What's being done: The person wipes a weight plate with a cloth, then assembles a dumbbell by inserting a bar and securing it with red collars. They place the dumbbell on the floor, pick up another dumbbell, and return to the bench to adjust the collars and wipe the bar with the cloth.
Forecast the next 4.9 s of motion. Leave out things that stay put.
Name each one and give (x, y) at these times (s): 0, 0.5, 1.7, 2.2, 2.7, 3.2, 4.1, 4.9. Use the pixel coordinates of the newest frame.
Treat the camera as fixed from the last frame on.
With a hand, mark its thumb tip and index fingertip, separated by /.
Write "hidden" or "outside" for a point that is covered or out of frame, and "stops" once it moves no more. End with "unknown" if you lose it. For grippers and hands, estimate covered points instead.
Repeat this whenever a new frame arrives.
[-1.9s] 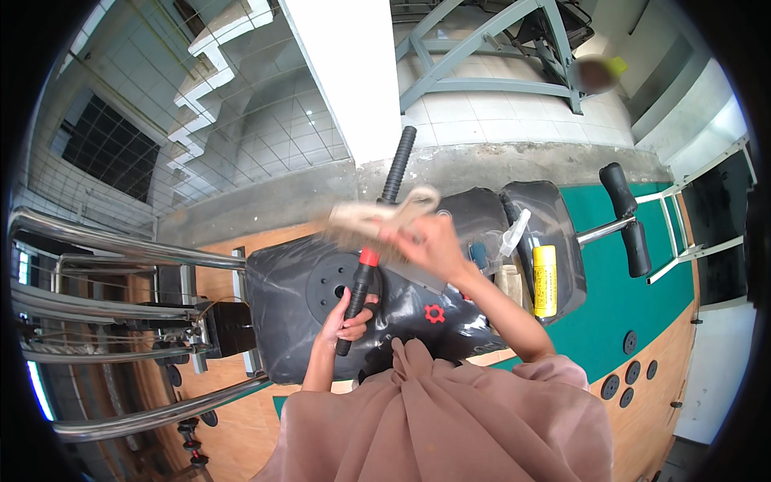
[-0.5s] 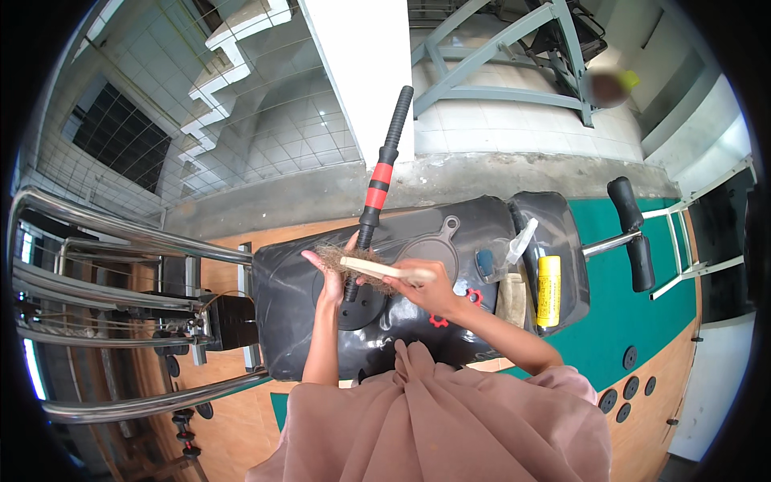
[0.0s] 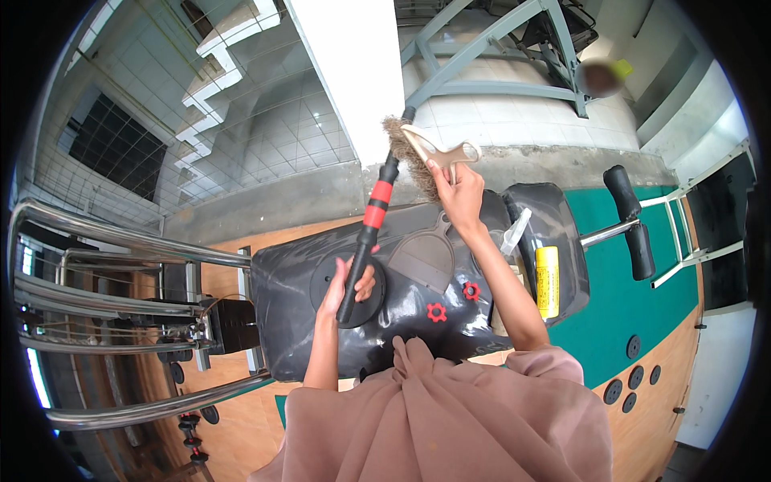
black and red dumbbell bar: (378, 204) (379, 251) (354, 274) (392, 262) (398, 189) (397, 180) (428, 192) (432, 226)
beige hand brush: (424, 153) (420, 165) (436, 254) stops
clear spray bottle with blue liquid: (502, 247) (502, 247) (502, 247) (511, 246) (483, 339) (469, 341) (479, 308) (494, 295)
left hand: (338, 258)/(377, 245) (359, 307)/(348, 286) (369, 331)/(363, 318) (394, 322)/(395, 309) (372, 256)/(407, 244) (377, 247)/(409, 233) (407, 264)/(411, 242) (413, 295)/(402, 267)
right hand: (423, 180)/(436, 191) (424, 181)/(434, 183) (457, 269)/(481, 254) (522, 209)/(526, 202) (458, 314)/(453, 309) (440, 327)/(444, 321) (453, 286)/(458, 283) (465, 265)/(467, 262)

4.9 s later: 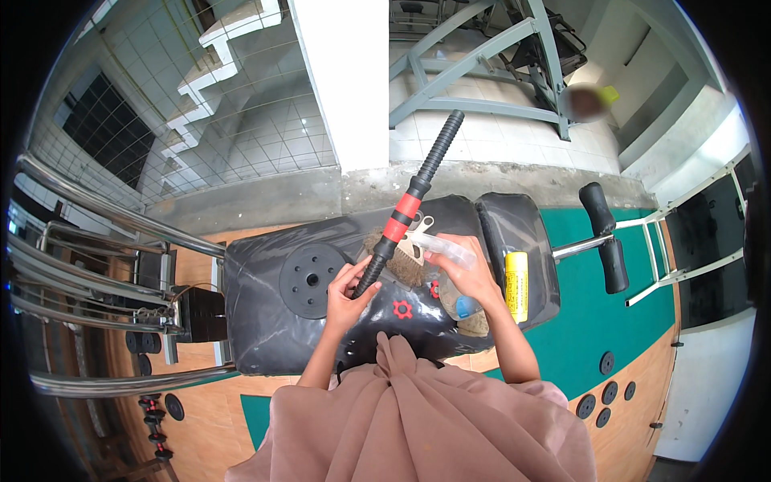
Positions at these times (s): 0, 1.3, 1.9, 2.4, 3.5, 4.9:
black and red dumbbell bar: (401, 218) (397, 265) (365, 253) (367, 253) (355, 273) (356, 208)
clear spray bottle with blue liquid: (458, 283) (491, 252) (463, 232) stops
beige cloth: (472, 317) (472, 317) (472, 317) (479, 298) (380, 185) (320, 213)
left hand: (379, 285)/(369, 256) (368, 314)/(361, 292) (355, 311)/(346, 291) (359, 311)/(350, 290) (329, 333)/(320, 309) (345, 301)/(333, 274)
right hand: (430, 253)/(432, 252) (488, 201)/(483, 195) (460, 211)/(472, 201) (463, 275)/(501, 257) (416, 188)/(410, 164) (379, 198)/(410, 166)

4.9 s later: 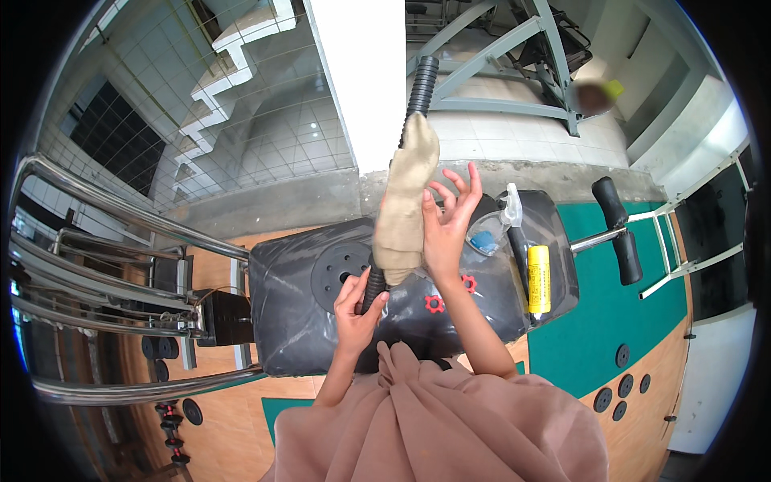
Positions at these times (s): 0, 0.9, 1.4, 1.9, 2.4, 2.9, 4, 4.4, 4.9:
black and red dumbbell bar: (395, 205) (402, 227) (399, 271) (386, 255) (365, 251) (359, 253) (354, 268) (354, 253) (373, 250)
beige cloth: (405, 202) (407, 233) (408, 251) (402, 268) (429, 286) (404, 268) (453, 307) (412, 234) (386, 256)
left hand: (387, 295)/(374, 270) (391, 190)/(380, 167) (324, 153)/(327, 177) (273, 153)/(279, 180) (241, 158)/(249, 183) (222, 183)/(236, 205) (204, 185)/(219, 211) (230, 189)/(239, 209) (329, 183)/(329, 200)
right hand: (424, 194)/(449, 165) (390, 244)/(403, 221) (405, 292)/(382, 274) (411, 285)/(419, 255) (426, 309)/(417, 290) (388, 299)/(387, 257) (449, 328)/(420, 322) (404, 243)/(395, 223) (370, 292)/(360, 258)

